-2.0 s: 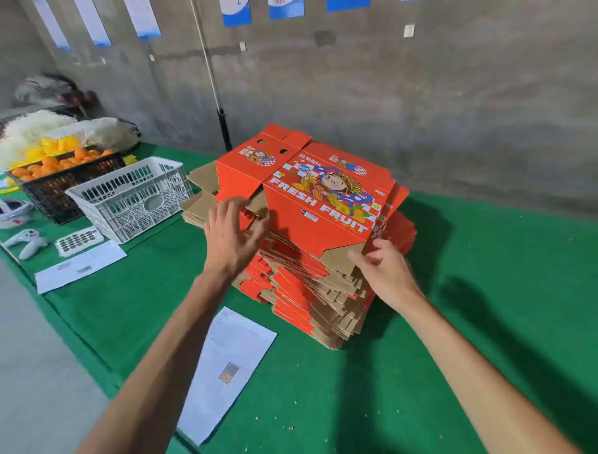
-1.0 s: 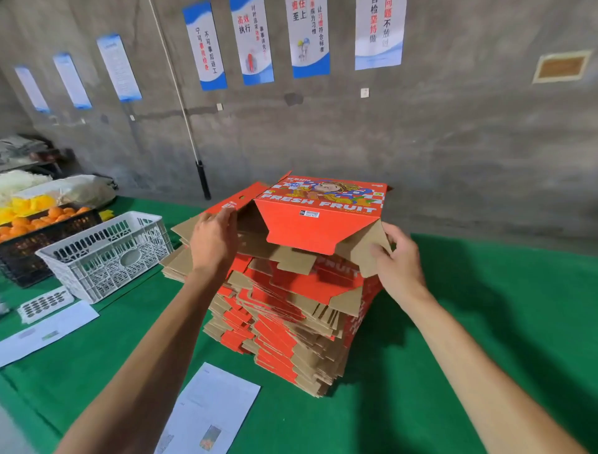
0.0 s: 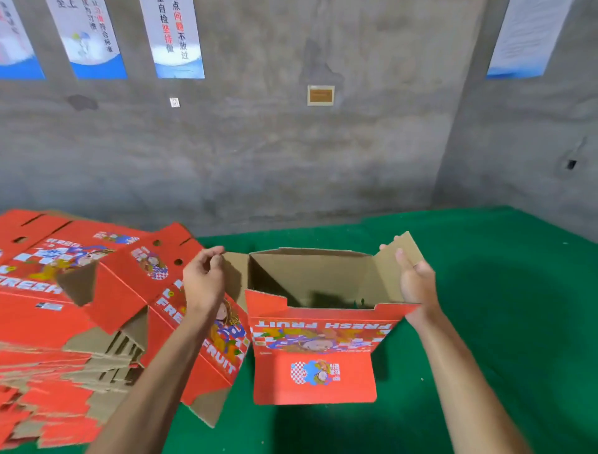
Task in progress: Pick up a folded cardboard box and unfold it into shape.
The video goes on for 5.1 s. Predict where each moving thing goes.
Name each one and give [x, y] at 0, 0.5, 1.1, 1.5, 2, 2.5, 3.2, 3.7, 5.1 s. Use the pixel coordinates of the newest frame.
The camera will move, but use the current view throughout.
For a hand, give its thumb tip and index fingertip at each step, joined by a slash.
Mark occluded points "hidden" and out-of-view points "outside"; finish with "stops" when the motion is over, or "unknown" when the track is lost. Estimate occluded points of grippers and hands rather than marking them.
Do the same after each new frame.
red fresh fruit cardboard box: [318, 323] [316, 376] [321, 377] [324, 372] [339, 358] [338, 353] [332, 356] [339, 362] [367, 297]
red fresh fruit cardboard box: [168, 304] [168, 304] [168, 304] [168, 304] [168, 304] [168, 304] [168, 304] [168, 304] [221, 336]
left hand: [217, 258]/[225, 250] [232, 328]/[255, 321] [277, 331]/[252, 304] [284, 333]/[262, 301] [304, 352]/[320, 344] [326, 332]/[324, 299] [298, 324]/[296, 311] [321, 338]/[292, 311] [284, 330]/[278, 307]
right hand: [397, 252]/[387, 245] [396, 309]/[396, 304] [381, 305]/[377, 325] [355, 349]/[367, 308] [381, 298]/[391, 307] [384, 319]/[381, 304] [358, 338]/[362, 329] [359, 326]/[388, 310] [414, 329]/[403, 306]

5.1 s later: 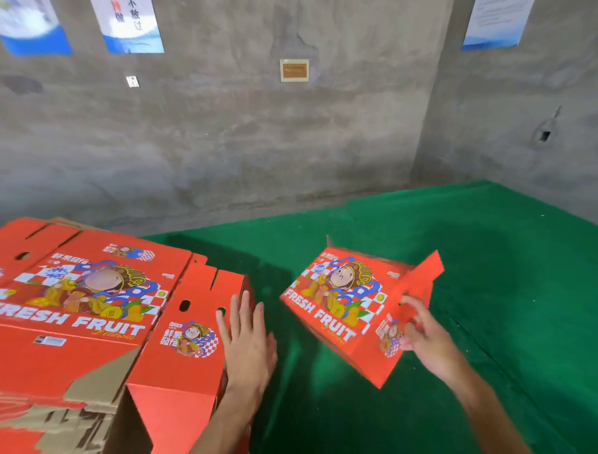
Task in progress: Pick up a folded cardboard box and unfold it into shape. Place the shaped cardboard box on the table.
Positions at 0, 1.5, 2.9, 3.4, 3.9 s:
red fresh fruit cardboard box: [360, 309] [363, 266] stops
red fresh fruit cardboard box: [192, 356] [193, 361] [287, 298] [303, 362] [311, 374]
left hand: [267, 338]/[259, 312] [193, 345]/[158, 300] [194, 319]/[204, 338] [247, 306]/[243, 294] [255, 325]/[248, 297]
right hand: [408, 325]/[396, 301] [344, 310]/[349, 305] [372, 284]/[369, 299] [374, 276]/[383, 269] [376, 311]/[366, 299]

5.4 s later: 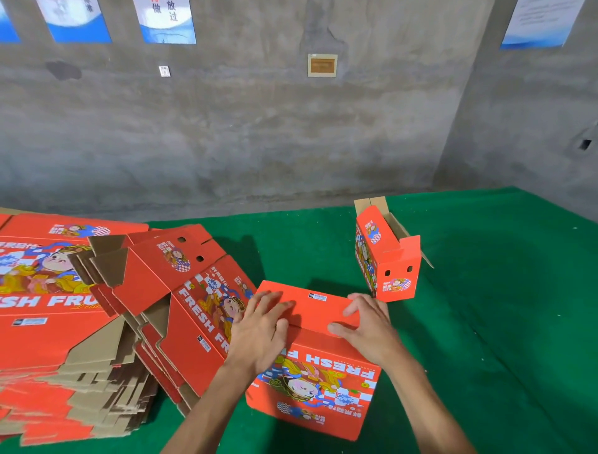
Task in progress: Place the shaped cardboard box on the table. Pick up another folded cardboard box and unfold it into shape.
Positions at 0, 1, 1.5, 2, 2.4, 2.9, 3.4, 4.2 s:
red fresh fruit cardboard box: [313, 359] [290, 362] [276, 374] [284, 323] [304, 302] [341, 261] [346, 253] [345, 253]
left hand: [281, 316]/[291, 300] [252, 318]/[260, 302] [235, 324]/[248, 307] [244, 301]/[250, 280] [293, 300]/[297, 289] [319, 269]/[337, 278] [278, 255]/[282, 254] [156, 297]/[127, 277]
right hand: [330, 326]/[345, 319] [365, 379]/[354, 353] [362, 377]/[349, 348] [341, 333]/[327, 298] [330, 342]/[314, 323] [342, 328]/[340, 309] [354, 299]/[351, 295] [162, 385]/[197, 333]

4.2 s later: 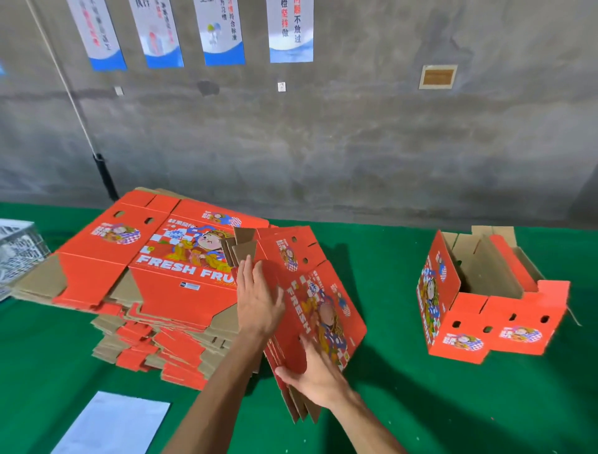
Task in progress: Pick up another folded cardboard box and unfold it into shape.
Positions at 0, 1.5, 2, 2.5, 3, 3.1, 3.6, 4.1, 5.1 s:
red fresh fruit cardboard box: [304, 304] [448, 344] [440, 366] [445, 393] [485, 436] [487, 435] [491, 434] [476, 423] [467, 412]
left hand: [279, 286]/[259, 265] [385, 264]/[375, 267] [371, 319]/[368, 310] [389, 355]/[392, 329] [449, 405]/[443, 355] [454, 406]/[462, 378] [445, 382]/[420, 329] [425, 365]/[423, 318] [429, 337]/[454, 311]
right hand: [275, 367]/[302, 328] [538, 330]/[534, 307] [502, 351]/[520, 334] [515, 365]/[492, 368] [586, 400]/[550, 410] [585, 408]/[559, 410] outside [572, 416]/outside [522, 375]/[538, 344]

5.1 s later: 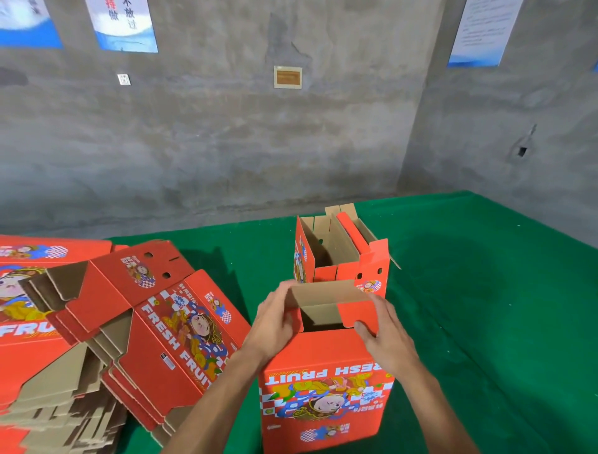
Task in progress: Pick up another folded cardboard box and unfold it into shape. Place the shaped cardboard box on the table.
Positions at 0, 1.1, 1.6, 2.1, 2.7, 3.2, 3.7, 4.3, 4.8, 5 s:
red fresh fruit cardboard box: [325, 370] [325, 382] [330, 392] [335, 399] [327, 393] [321, 392] [323, 394] [314, 396] [276, 387] [261, 382]
left hand: [289, 316]/[304, 287] [328, 327]/[310, 301] [339, 352]/[359, 352] [350, 363]/[361, 358] [349, 352]/[321, 311] [346, 344]/[345, 295] [331, 330]/[332, 300] [261, 323]/[250, 331] [211, 322]/[214, 343] [183, 336]/[192, 349]
right hand: [358, 323]/[366, 294] [398, 331]/[375, 341] [396, 346]/[387, 351] [397, 357]/[382, 373] [387, 360]/[373, 377] [385, 360]/[367, 377] [395, 352]/[380, 366] [384, 327]/[364, 365] [345, 361]/[337, 356] [334, 349]/[324, 332]

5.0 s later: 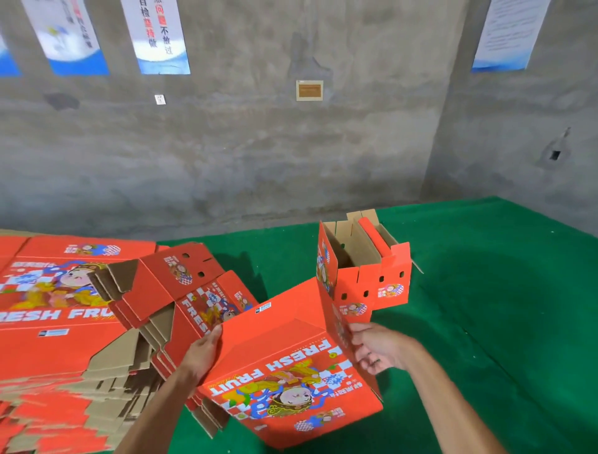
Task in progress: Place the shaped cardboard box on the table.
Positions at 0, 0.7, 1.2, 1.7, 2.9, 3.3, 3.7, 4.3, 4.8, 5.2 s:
red fresh fruit cardboard box: [290, 365] [258, 247] [308, 257] [324, 247] [319, 265] stops
red fresh fruit cardboard box: [187, 304] [187, 304] [187, 304] [187, 304] [216, 314] [234, 294] [233, 302] [272, 301] [340, 323] [348, 350]
left hand: [219, 325]/[226, 339] [247, 274]/[263, 280] [302, 290]/[302, 277] [318, 283]/[312, 279] [143, 272]/[143, 260] [209, 322]/[201, 296] [234, 325]/[216, 299] [253, 289]/[257, 276] [262, 270]/[245, 275] [312, 306]/[303, 279]
right hand: [356, 344]/[347, 329] [283, 264]/[267, 240] [311, 308]/[308, 295] [328, 302]/[325, 288] [252, 372]/[253, 370] [272, 344]/[285, 330] [255, 361]/[258, 332] [304, 296]/[303, 310] [448, 283]/[439, 308] [401, 308]/[423, 314]

